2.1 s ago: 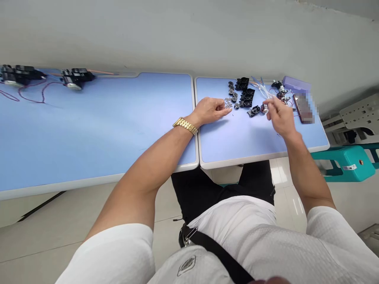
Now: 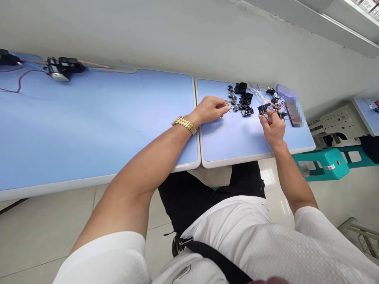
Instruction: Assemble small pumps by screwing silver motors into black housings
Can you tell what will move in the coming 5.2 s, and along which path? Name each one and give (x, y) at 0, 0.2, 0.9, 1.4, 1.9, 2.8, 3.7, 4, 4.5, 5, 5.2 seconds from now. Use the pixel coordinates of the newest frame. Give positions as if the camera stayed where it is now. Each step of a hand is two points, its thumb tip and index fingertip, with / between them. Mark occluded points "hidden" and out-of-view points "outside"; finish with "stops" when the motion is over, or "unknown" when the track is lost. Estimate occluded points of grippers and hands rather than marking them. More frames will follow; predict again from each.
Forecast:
black pump body with motor and red wire: (264, 110) (258, 109) (219, 86) (221, 91) (221, 88) (220, 111) (223, 110) (223, 109) stops
thin screwdriver with clear handle: hidden (260, 118) (222, 107) (227, 103) (233, 100) (238, 96) hidden hidden hidden hidden hidden
left hand: (230, 109)/(223, 115) (243, 111)/(238, 115) (225, 88)/(221, 90) (227, 97)/(221, 90) (226, 94)/(220, 88) (224, 116)/(225, 108) (226, 114)/(224, 107) (227, 114)/(225, 107) (227, 109)/(227, 106) stops
right hand: (260, 114)/(263, 114) (255, 116)/(257, 113) (220, 103)/(218, 99) (244, 86)/(232, 90) (229, 100)/(237, 112) (237, 97)/(226, 102) (227, 114)/(224, 107) (226, 111)/(226, 107) stops

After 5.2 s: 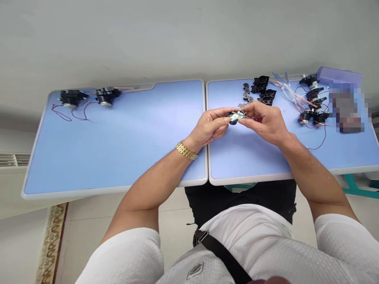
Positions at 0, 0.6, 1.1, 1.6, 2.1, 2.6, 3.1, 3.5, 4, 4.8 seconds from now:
black pump body with motor and red wire: (236, 117) (236, 114) (237, 117) (238, 119) (238, 120) (238, 119) (238, 119) (228, 108) (230, 111) (234, 114)
black plastic housing cover: hidden hidden hidden hidden hidden hidden hidden (267, 118) (266, 118) (258, 105)
thin screwdriver with clear handle: hidden hidden hidden hidden hidden hidden hidden (286, 85) (270, 103) (267, 102)
left hand: (234, 120)/(242, 113) (242, 123)/(238, 113) (242, 125)/(241, 117) (241, 128)/(241, 114) (241, 128)/(241, 115) (242, 128)/(241, 114) (241, 127)/(240, 114) (233, 116)/(228, 103) (235, 120)/(232, 106) (239, 123)/(237, 109)
right hand: (235, 120)/(240, 116) (235, 119)/(241, 115) (239, 120)/(239, 114) (242, 116)/(243, 115) (243, 116)/(243, 121) (243, 116)/(243, 121) (241, 115)/(243, 118) (271, 87)/(266, 95) (265, 112)/(268, 107) (259, 114)/(263, 107)

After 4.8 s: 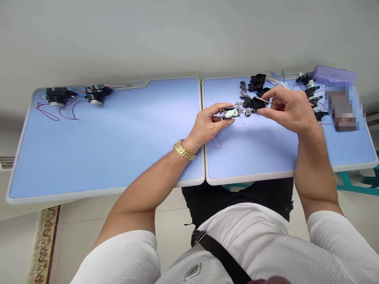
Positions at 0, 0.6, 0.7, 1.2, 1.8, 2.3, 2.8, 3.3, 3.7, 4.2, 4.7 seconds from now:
black pump body with motor and red wire: (230, 113) (231, 119) stops
black plastic housing cover: (255, 103) (236, 115) stops
thin screwdriver with clear handle: (264, 101) (246, 118) stops
left hand: (235, 122)/(234, 108) (236, 124)/(235, 117) (236, 124)/(235, 117) (235, 123)/(235, 114) (236, 125)/(237, 114) stops
right hand: (256, 112)/(260, 106) (241, 121)/(242, 112) (241, 122)/(242, 113) (242, 121)/(242, 112) (238, 125)/(237, 108) (237, 124)/(239, 115) (234, 125)/(239, 116) stops

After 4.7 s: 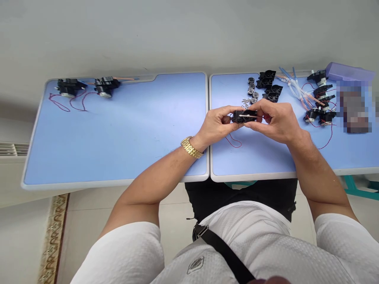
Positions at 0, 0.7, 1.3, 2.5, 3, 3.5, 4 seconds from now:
left hand: (243, 125)/(246, 113) (245, 126)/(248, 112) (245, 122)/(249, 111) (241, 115)/(241, 121) (241, 114)/(242, 120) (241, 118)/(244, 121) (238, 111)/(241, 124)
right hand: (244, 122)/(248, 115) (244, 122)/(247, 115) (245, 121)/(248, 112) (240, 126)/(239, 116) (241, 128)/(238, 113) (244, 121)/(241, 115) (240, 128)/(239, 117)

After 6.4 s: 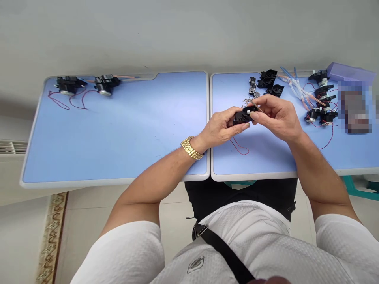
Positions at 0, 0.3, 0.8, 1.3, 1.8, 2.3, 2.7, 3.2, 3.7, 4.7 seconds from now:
black pump body with motor and red wire: (243, 118) (244, 118) (242, 117) (237, 108) (229, 105) (234, 116) (231, 114) (229, 104) stops
black plastic housing cover: (246, 114) (247, 115) (245, 114) (239, 105) (232, 102) (236, 114) (233, 112) (231, 102) stops
thin screwdriver with clear handle: (259, 111) (260, 111) (261, 111) (266, 95) (270, 84) (276, 97) (280, 105) (279, 115) (273, 121) (272, 112)
left hand: (250, 129)/(246, 118) (252, 128)/(248, 121) (248, 128)/(248, 116) (243, 117)/(244, 107) (234, 111)/(234, 104) (239, 121)/(236, 117) (238, 118)/(234, 117) (235, 107)/(233, 109) stops
right hand: (248, 117)/(246, 109) (249, 116)/(248, 111) (246, 117)/(246, 110) (262, 102)/(258, 96) (274, 89)/(265, 96) (268, 94)/(276, 100) (278, 107)/(282, 107) (280, 113)/(281, 116) (273, 119)/(273, 121) (274, 113)/(271, 114)

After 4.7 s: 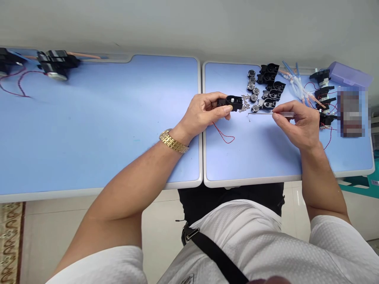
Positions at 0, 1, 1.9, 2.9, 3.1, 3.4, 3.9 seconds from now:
black pump body with motor and red wire: (229, 104) (225, 105) (222, 107) (221, 104) (222, 103) (230, 112) (231, 115)
black plastic housing cover: (231, 103) (228, 103) (224, 106) (223, 102) (224, 101) (232, 110) (234, 113)
thin screwdriver with clear handle: (273, 114) (273, 115) (278, 114) (282, 109) (282, 108) (285, 105) (276, 96)
left hand: (237, 108)/(232, 110) (230, 113)/(229, 106) (229, 115)/(228, 107) (230, 109)/(225, 105) (232, 109)/(228, 105) (238, 123)/(235, 111) (239, 125)/(240, 112)
right hand: (275, 115)/(272, 115) (277, 115)/(274, 120) (276, 119)/(273, 115) (281, 112)/(280, 107) (283, 108)/(281, 109) (285, 102)/(285, 107) (281, 92)/(280, 96)

